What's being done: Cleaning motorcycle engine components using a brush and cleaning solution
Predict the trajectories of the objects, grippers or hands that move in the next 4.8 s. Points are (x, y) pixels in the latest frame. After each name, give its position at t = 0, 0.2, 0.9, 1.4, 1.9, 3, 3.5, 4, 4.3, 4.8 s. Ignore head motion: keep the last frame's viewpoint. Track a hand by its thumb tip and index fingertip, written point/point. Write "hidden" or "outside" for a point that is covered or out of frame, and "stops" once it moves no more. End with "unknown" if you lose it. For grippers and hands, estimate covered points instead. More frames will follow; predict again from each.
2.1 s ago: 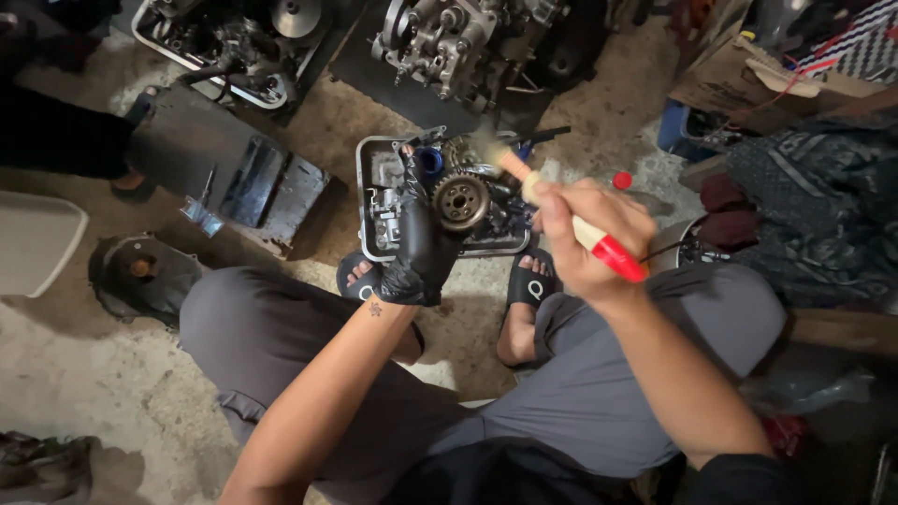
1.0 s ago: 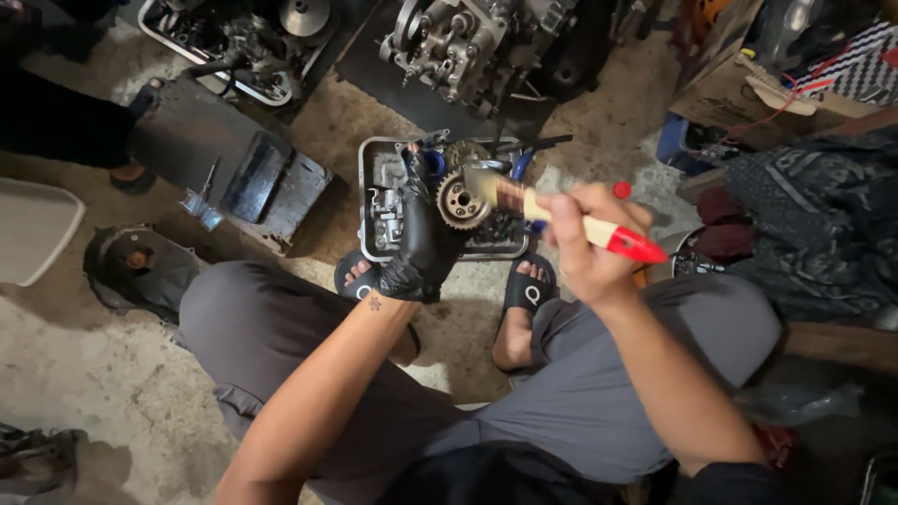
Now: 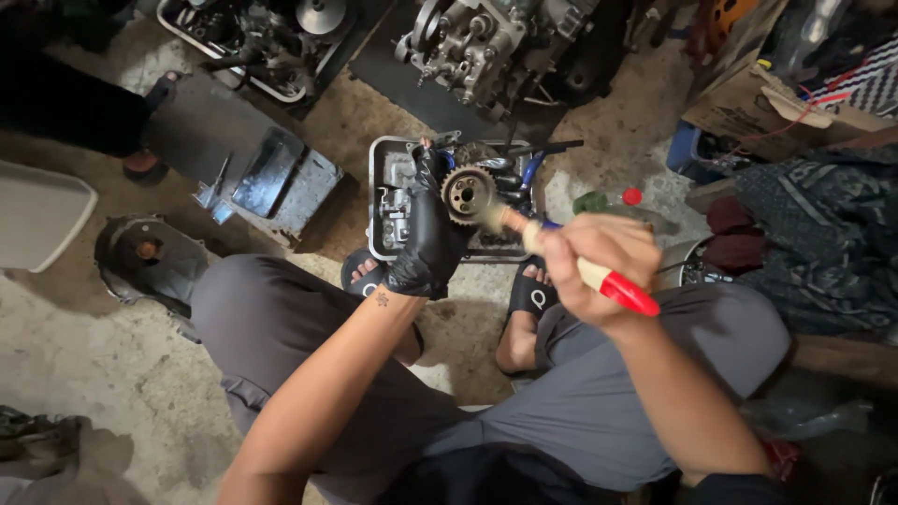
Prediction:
metal sprocket gear: (467, 195) (467, 198) (464, 187) (470, 176) (484, 200) (484, 193) (478, 192) (473, 198) stops
paintbrush with red-tipped handle: (564, 257) (556, 258) (604, 196) (584, 179) (565, 191) (581, 202) (530, 232) (547, 218) (556, 218) (553, 227)
left hand: (460, 153)/(484, 140) (460, 155)/(487, 143) (450, 152)/(490, 143) (445, 146)/(490, 139) (436, 148)/(493, 147) (406, 187)/(444, 187) (392, 216)/(425, 218) (391, 217)/(424, 221) (391, 215)/(424, 221) (406, 185)/(444, 193)
right hand: (544, 241)/(544, 248) (540, 231)/(545, 250) (605, 189)/(594, 184) (570, 185)/(575, 159) (554, 199)/(554, 170) (555, 192)/(557, 197) (509, 228)/(508, 229) (519, 222)/(518, 223) (531, 214)/(529, 212) (531, 219)/(528, 216)

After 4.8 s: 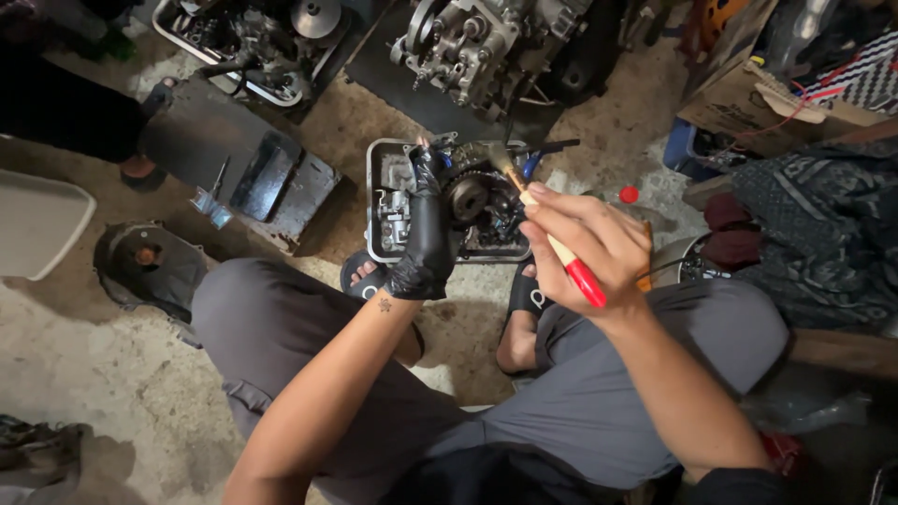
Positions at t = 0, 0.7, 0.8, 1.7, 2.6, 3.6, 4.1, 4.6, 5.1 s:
metal sprocket gear: (467, 199) (465, 189) (462, 192) (450, 190) (457, 195) (504, 196) (503, 180) stops
paintbrush with red-tipped handle: (549, 229) (525, 237) (526, 256) (540, 248) (551, 233) (597, 199) (596, 194) (592, 207) (608, 197)
left hand: (403, 188)/(441, 195) (427, 136)/(473, 151) (425, 137)/(470, 150) (435, 143)/(466, 140) (467, 155)/(482, 147) (515, 198)/(507, 165) (514, 188)/(502, 173) (510, 208)/(495, 181) (518, 193)/(509, 159)
right hand: (526, 220)/(523, 218) (504, 239)/(500, 237) (501, 248)/(498, 250) (517, 239)/(516, 242) (530, 225)/(531, 232) (584, 184)/(577, 191) (587, 176)/(582, 180) (571, 196)/(570, 201) (587, 191)/(586, 193)

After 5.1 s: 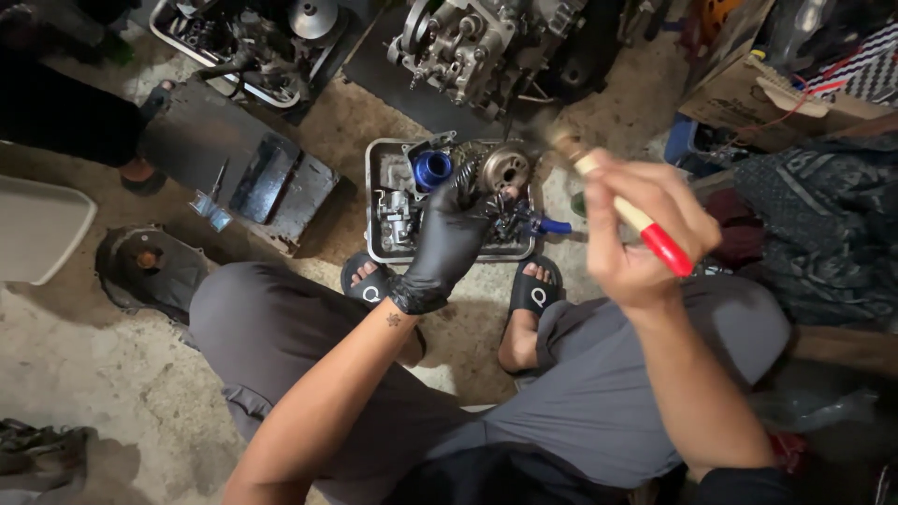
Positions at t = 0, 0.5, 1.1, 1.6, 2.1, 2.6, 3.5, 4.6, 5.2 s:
metal sprocket gear: (505, 173) (509, 173) (493, 191) (512, 173) (512, 170) (507, 166) (508, 187) (509, 185) (513, 192)
paintbrush with red-tipped handle: (609, 194) (621, 196) (652, 189) (683, 182) (673, 187) (694, 170) (664, 188) (660, 203) (655, 209)
left hand: (518, 191)/(509, 157) (527, 194)/(521, 169) (493, 191)/(505, 157) (468, 207)/(494, 159) (472, 196)/(487, 163) (504, 185)/(498, 157) (501, 175)/(495, 159) (497, 176)/(498, 166) (503, 181)/(506, 173)
right hand: (587, 188)/(586, 190) (596, 184)/(594, 189) (649, 174)/(642, 178) (683, 167)/(675, 166) (669, 171)/(668, 166) (686, 142)/(690, 146) (654, 181)/(667, 177) (652, 195)/(664, 188) (648, 196)/(654, 187)

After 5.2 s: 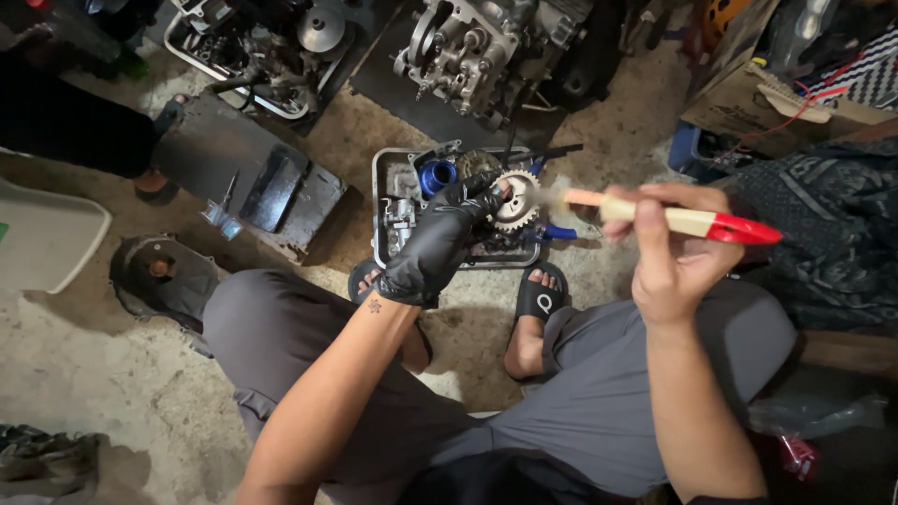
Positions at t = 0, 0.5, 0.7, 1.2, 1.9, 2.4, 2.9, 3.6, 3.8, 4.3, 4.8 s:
metal sprocket gear: (515, 201) (514, 202) (518, 206) (516, 211) (492, 239) (492, 242) (489, 247) (484, 246) (486, 245) (491, 247) (495, 255)
paintbrush with red-tipped handle: (654, 216) (652, 216) (648, 223) (644, 234) (622, 230) (610, 239) (611, 242) (623, 257) (640, 253) (646, 253) (647, 223)
left hand: (505, 190)/(509, 181) (505, 196)/(506, 172) (507, 200)/(506, 173) (507, 197)/(507, 184) (489, 204)/(498, 189) (440, 235)/(448, 222) (438, 246)/(446, 233) (465, 226)/(473, 211) (496, 203)/(503, 186) (505, 195)/(512, 178) (504, 197)/(511, 217)
right hand: (646, 204)/(653, 194) (645, 210)/(650, 201) (644, 215)/(649, 203) (643, 219)/(646, 209) (611, 228)/(613, 218) (598, 237)/(600, 227) (595, 244)/(595, 233) (616, 246)/(615, 240) (636, 248)/(644, 232) (641, 232)/(646, 218) (645, 200)/(648, 196)

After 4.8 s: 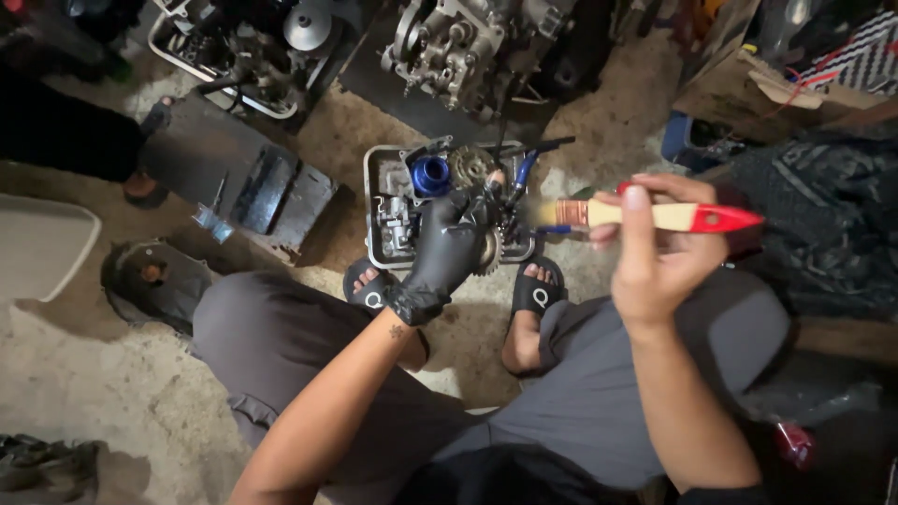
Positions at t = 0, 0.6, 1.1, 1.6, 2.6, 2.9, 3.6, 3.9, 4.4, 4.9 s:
metal sprocket gear: (488, 250) (500, 216) (519, 229) (521, 236) (521, 243) (511, 218) (502, 211) stops
paintbrush with red-tipped handle: (640, 215) (667, 189) (686, 187) (685, 178) (647, 187) (641, 210) (598, 246) (602, 242) (603, 245) (640, 215)
left hand: (497, 191)/(504, 211) (505, 216)/(499, 183) (525, 242)/(521, 197) (530, 251)/(537, 223) (530, 256)/(537, 228) (522, 225)/(519, 212) (487, 217)/(501, 198) (508, 218)/(505, 197) (482, 218)/(498, 192) (506, 209)/(504, 191)
right hand: (638, 192)/(641, 188) (672, 164)/(675, 161) (684, 164)/(689, 163) (682, 160)/(703, 160) (646, 171)/(670, 163) (621, 210)/(643, 201) (597, 239)/(604, 233) (604, 236)/(611, 230) (607, 238)/(614, 233) (627, 209)/(642, 205)

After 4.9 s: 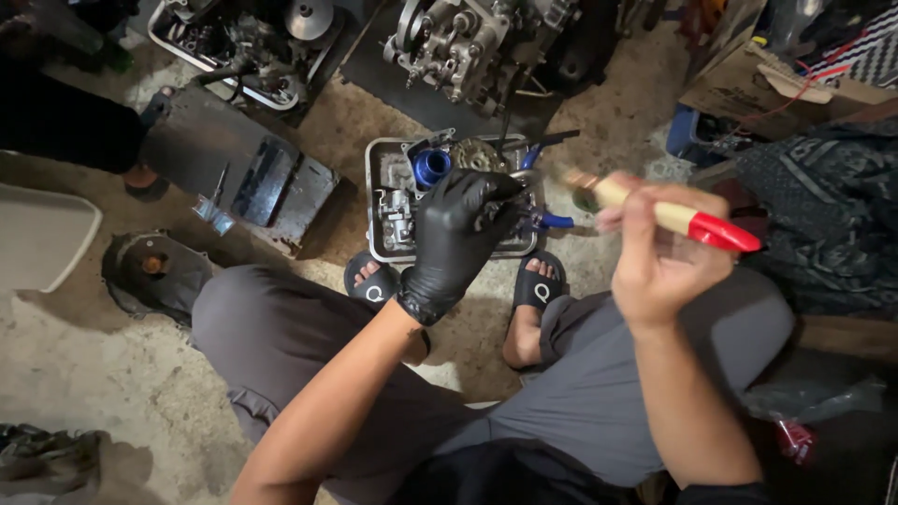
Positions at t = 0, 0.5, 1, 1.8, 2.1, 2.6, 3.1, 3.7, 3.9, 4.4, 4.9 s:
metal sprocket gear: (505, 201) (515, 189) (516, 187) (525, 187) (530, 187) (533, 195) (535, 211) (521, 206) (516, 197) (517, 198) (525, 192)
paintbrush with red-tipped handle: (648, 208) (690, 201) (632, 262) (659, 241) (670, 235) (673, 242) (660, 220) (651, 248) (646, 266) stops
left hand: (510, 203)/(508, 184) (492, 200)/(502, 171) (493, 210)/(495, 169) (497, 200)/(507, 181) (504, 200)/(514, 186) (514, 203)/(524, 192) (531, 229)/(525, 189) (515, 206)/(519, 190) (504, 200)/(512, 187) (510, 204)/(508, 183) (513, 203)/(506, 188)
right hand: (635, 201)/(650, 198) (679, 190)/(694, 187) (623, 262)/(631, 251) (671, 215)/(686, 210) (691, 205)/(715, 201) (684, 223)/(686, 218) (667, 201)/(685, 194) (665, 236)/(682, 229) (668, 249)/(683, 243) (659, 249)/(671, 241) (657, 247)/(654, 237)

